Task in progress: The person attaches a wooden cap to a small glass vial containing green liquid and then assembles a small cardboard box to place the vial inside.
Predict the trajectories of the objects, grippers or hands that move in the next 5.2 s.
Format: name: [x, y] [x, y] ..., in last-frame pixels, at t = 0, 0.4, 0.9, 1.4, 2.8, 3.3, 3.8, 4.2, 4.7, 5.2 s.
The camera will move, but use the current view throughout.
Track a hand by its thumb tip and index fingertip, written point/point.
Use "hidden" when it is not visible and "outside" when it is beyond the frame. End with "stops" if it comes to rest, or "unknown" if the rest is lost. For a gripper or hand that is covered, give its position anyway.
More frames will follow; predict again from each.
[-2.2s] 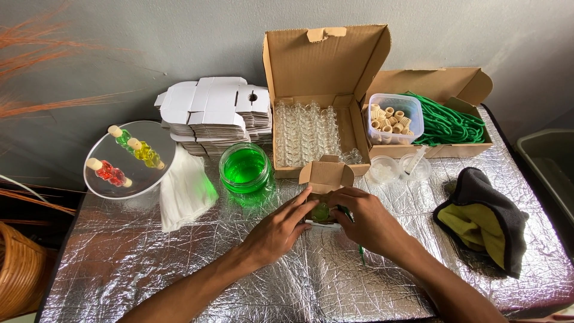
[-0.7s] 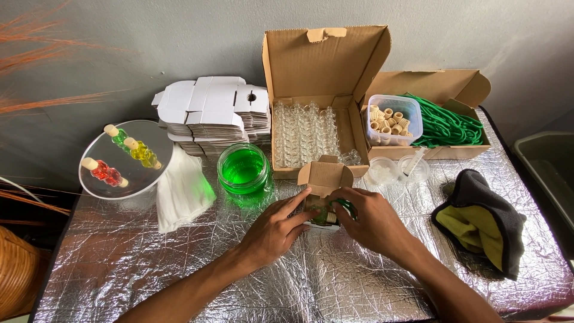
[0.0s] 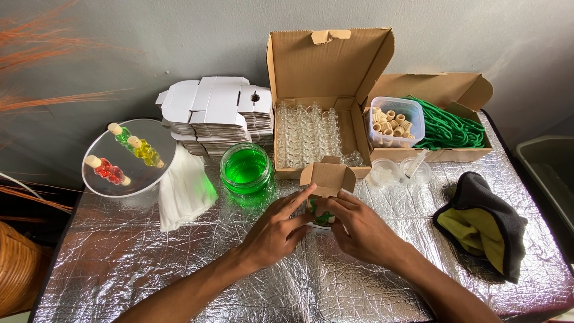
left hand: [309, 227]/[320, 216] [309, 232]/[321, 215] [311, 235]/[318, 223] [316, 242]/[319, 221] [312, 233]/[319, 213] [307, 229]/[318, 213] [303, 225]/[316, 212] [301, 228]/[314, 218] [303, 226]/[315, 218] [305, 227]/[315, 218]
right hand: [337, 222]/[318, 215] [343, 214]/[321, 214] [347, 216]/[327, 221] [338, 219]/[325, 219] [334, 221]/[320, 213] [338, 219]/[322, 209] [332, 233]/[320, 223] [332, 217]/[326, 208] [331, 219]/[328, 196] [334, 218]/[326, 196]

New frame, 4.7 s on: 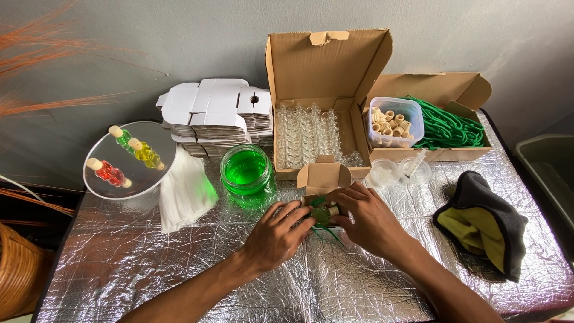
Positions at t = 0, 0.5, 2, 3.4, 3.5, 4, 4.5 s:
left hand: [302, 227]/[314, 219] [304, 228]/[314, 219] [311, 230]/[315, 217] [303, 228]/[318, 216] [306, 228]/[316, 219] [311, 232]/[313, 212] [315, 236]/[301, 219]
right hand: [330, 220]/[327, 197] [333, 218]/[325, 197] [317, 235]/[312, 223] [334, 215]/[335, 221] [337, 211]/[339, 217] [345, 206]/[341, 202] [344, 204]/[344, 212]

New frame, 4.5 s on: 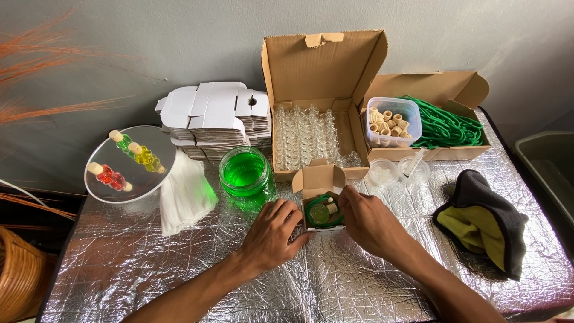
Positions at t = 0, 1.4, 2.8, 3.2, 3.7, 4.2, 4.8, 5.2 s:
left hand: [315, 235]/[301, 219] [311, 237]/[305, 223] [306, 230]/[323, 214] [301, 227]/[327, 216] [308, 233]/[320, 218] [308, 235]/[317, 218] [308, 233]/[317, 216] [305, 232]/[314, 208]
right hand: [343, 204]/[343, 211] [335, 213]/[320, 193] [330, 213]/[320, 200] [332, 214]/[321, 204] [329, 216]/[321, 203] [334, 218]/[321, 202] [338, 212]/[324, 205] [338, 208]/[337, 203]

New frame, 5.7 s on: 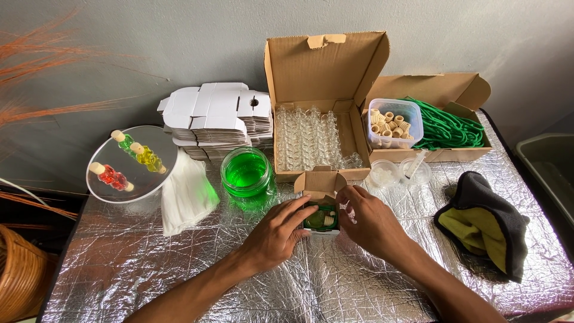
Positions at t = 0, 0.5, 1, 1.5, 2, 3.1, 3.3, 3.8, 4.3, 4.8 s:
left hand: [307, 232]/[315, 207] [309, 231]/[313, 205] [311, 232]/[305, 200] [311, 230]/[304, 199] [311, 228]/[299, 189] [310, 231]/[288, 184] [311, 231]/[291, 187] [310, 233]/[288, 187] [310, 231]/[294, 201] [310, 230]/[301, 197]
right hand: [342, 215]/[340, 203] [342, 216]/[345, 196] [340, 212]/[340, 200] [339, 212]/[341, 193] [339, 213]/[336, 193] [340, 212]/[337, 187] [340, 211]/[337, 187] [343, 213]/[341, 191] [340, 214]/[345, 197] [342, 214]/[332, 178]

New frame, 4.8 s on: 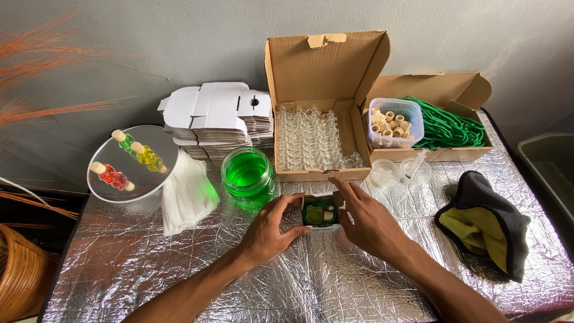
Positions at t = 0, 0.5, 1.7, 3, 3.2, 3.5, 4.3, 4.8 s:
left hand: [310, 230]/[301, 196] [307, 228]/[300, 192] [311, 233]/[302, 210] [307, 226]/[302, 209] [308, 228]/[305, 210] [306, 229]/[303, 210] [309, 227]/[301, 216] [309, 227]/[300, 216]
right hand: [342, 213]/[332, 178] [339, 214]/[332, 191] [339, 233]/[325, 187] [330, 229]/[325, 186] [329, 231]/[323, 184] [332, 234]/[327, 188] [333, 235]/[326, 190] [333, 235]/[326, 193]

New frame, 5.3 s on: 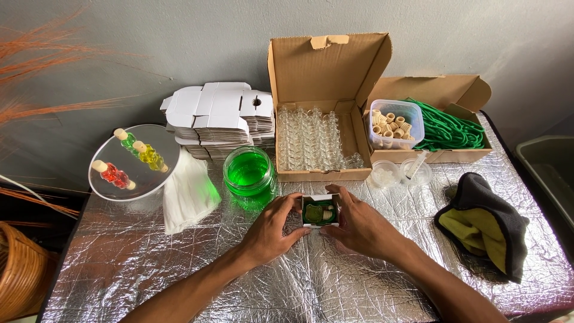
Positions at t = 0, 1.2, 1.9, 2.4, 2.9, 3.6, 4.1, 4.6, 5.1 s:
left hand: [309, 228]/[303, 207] [307, 230]/[301, 199] [307, 230]/[302, 198] [307, 230]/[300, 200] [307, 230]/[301, 200] [307, 229]/[300, 198] [308, 227]/[302, 193] [306, 227]/[301, 192] [306, 226]/[305, 188]

